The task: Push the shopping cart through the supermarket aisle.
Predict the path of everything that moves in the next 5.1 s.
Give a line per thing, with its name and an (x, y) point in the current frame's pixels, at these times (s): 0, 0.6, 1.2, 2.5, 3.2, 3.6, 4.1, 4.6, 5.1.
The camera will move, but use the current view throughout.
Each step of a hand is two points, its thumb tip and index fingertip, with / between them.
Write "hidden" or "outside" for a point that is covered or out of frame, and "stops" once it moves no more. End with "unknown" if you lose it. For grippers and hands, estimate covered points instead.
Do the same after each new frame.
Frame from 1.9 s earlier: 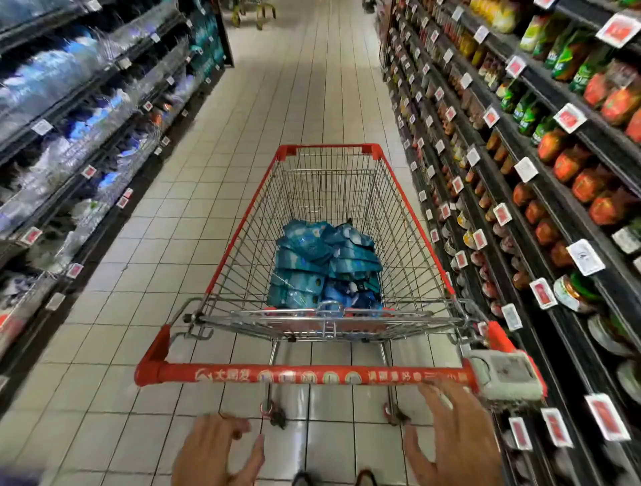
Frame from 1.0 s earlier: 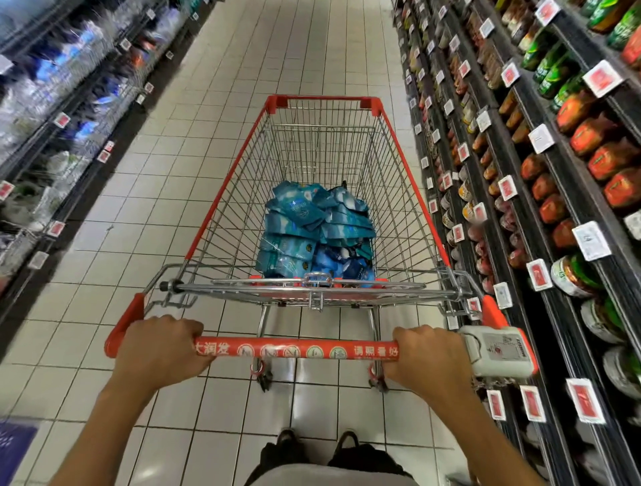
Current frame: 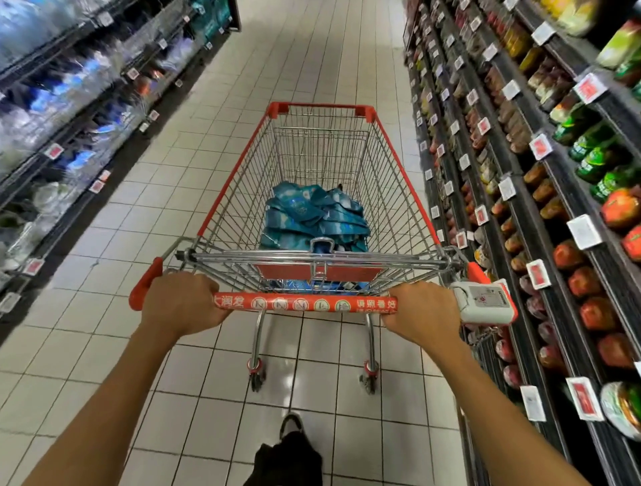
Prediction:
red-trimmed wire shopping cart: (319, 210) (322, 111) (332, 48) outside outside outside outside outside outside
left hand: (238, 297)/(199, 308) (259, 191)/(237, 191) (281, 115)/(263, 118) (301, 27)/(289, 28) outside/(288, 2) outside outside outside outside
right hand: (386, 316)/(401, 313) (371, 197)/(384, 196) (368, 120)/(379, 116) (359, 28)/(365, 24) outside outside outside outside outside

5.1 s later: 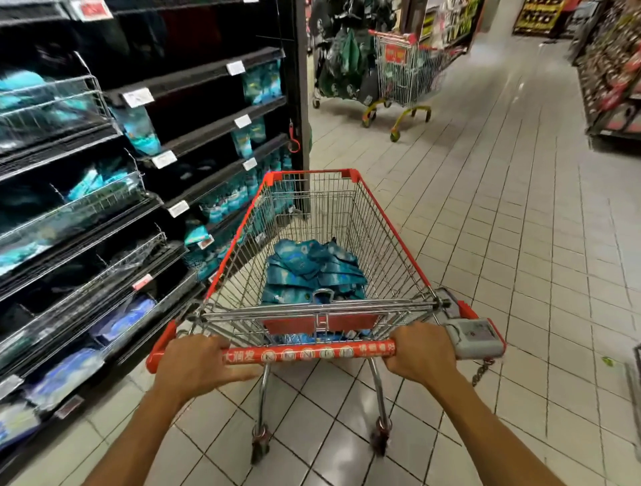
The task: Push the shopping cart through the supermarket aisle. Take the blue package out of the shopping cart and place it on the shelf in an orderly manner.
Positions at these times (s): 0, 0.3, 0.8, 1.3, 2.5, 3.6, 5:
red-trimmed wire shopping cart: (316, 266) (325, 221) (326, 177) (336, 154) (363, 163) (365, 158) (364, 151)
left hand: (256, 370)/(219, 363) (280, 290)/(248, 296) (298, 221)/(267, 227) (327, 187)/(297, 197) (403, 186)/(391, 199) (318, 165)/(322, 167) (328, 159)/(323, 168)
right hand: (387, 357)/(405, 356) (370, 284)/(386, 279) (348, 220)/(360, 220) (365, 188)/(378, 190) (408, 178)/(408, 185) (361, 160)/(372, 168) (353, 161)/(362, 170)

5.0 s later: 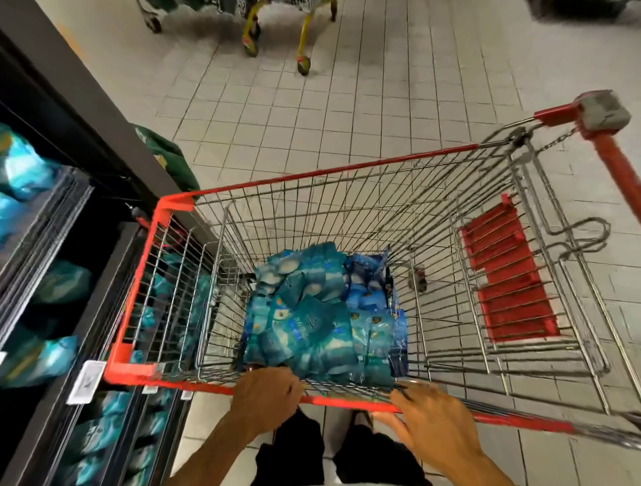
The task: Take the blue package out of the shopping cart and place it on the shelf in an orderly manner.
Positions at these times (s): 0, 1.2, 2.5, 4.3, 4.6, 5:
red-trimmed wire shopping cart: (356, 286) (334, 275) stops
teal salt pouch: (301, 333) (300, 330) outside outside outside outside
teal salt pouch: (335, 341) (337, 333) outside outside outside outside
left hand: (294, 382)/(288, 389) (304, 352)/(288, 340) outside outside outside outside
right hand: (378, 409)/(402, 409) (331, 348)/(339, 344) outside outside outside outside

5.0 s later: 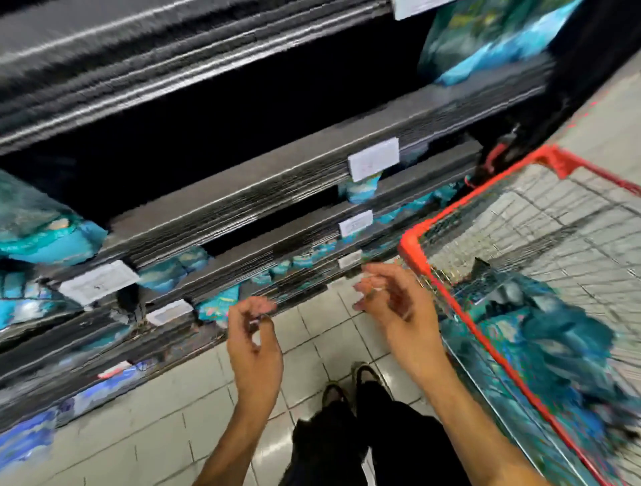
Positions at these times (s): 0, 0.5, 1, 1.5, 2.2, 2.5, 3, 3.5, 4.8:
teal salt pouch: hidden hidden (532, 366) (525, 367) (566, 378) (627, 349) (497, 259) (279, 296) (224, 309)
teal salt pouch: hidden hidden (567, 405) (543, 399) (626, 447) outside (597, 303) (344, 278) (218, 228)
left hand: (263, 309)/(268, 302) (592, 313)/(598, 324) (511, 369)/(499, 352) (515, 387)/(480, 338) (547, 391)/(544, 375) (623, 361)/(584, 332) (490, 307)/(461, 269) (291, 321)/(283, 307) (239, 327)/(233, 317)
right hand: (366, 285)/(364, 270) outside (558, 408)/(550, 416) (517, 397)/(517, 406) (600, 440)/(603, 450) outside (554, 323)/(551, 300) (338, 303)/(338, 286) (215, 245)/(216, 227)

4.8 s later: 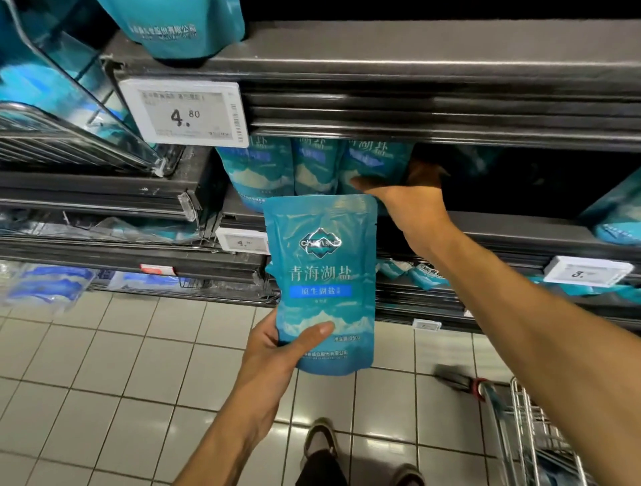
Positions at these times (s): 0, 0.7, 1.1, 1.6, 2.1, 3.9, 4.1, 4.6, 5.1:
teal salt pouch: (322, 284) (432, 284) (518, 195) (428, 176) stops
teal salt pouch: (373, 160) (368, 176) stops
left hand: (328, 326)/(321, 302) (415, 332)/(402, 300) (340, 265)/(353, 272) (311, 280)/(328, 283) (351, 289)/(378, 298) outside outside unknown
right hand: (351, 186)/(367, 160) (410, 313)/(414, 285) (488, 190)/(511, 182) (400, 166)/(425, 148) (504, 232)/(529, 197) outside outside unknown

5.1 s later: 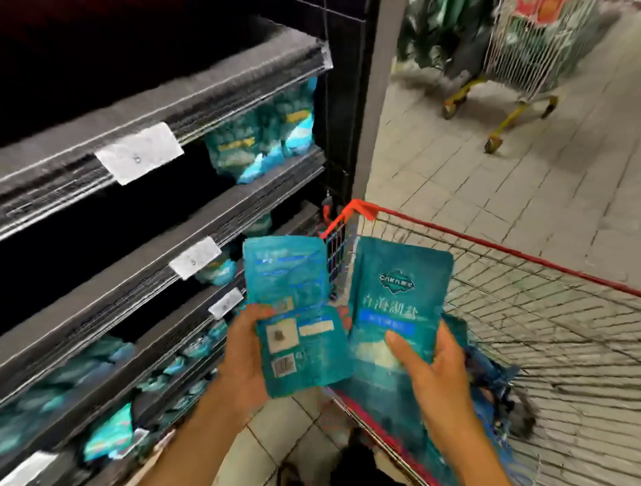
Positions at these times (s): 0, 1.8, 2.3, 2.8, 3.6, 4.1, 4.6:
teal salt pouch: (295, 314) hidden hidden (93, 434) (144, 369) (161, 306) (143, 318)
teal salt pouch: (396, 316) (136, 322) (127, 324) (119, 335) stops
right hand: (386, 336)/(400, 311) (138, 314)/(133, 307) (121, 333)/(119, 324) (120, 398)/(135, 373) (181, 379)/(178, 369) (165, 300)/(172, 298) (148, 318)/(147, 310)

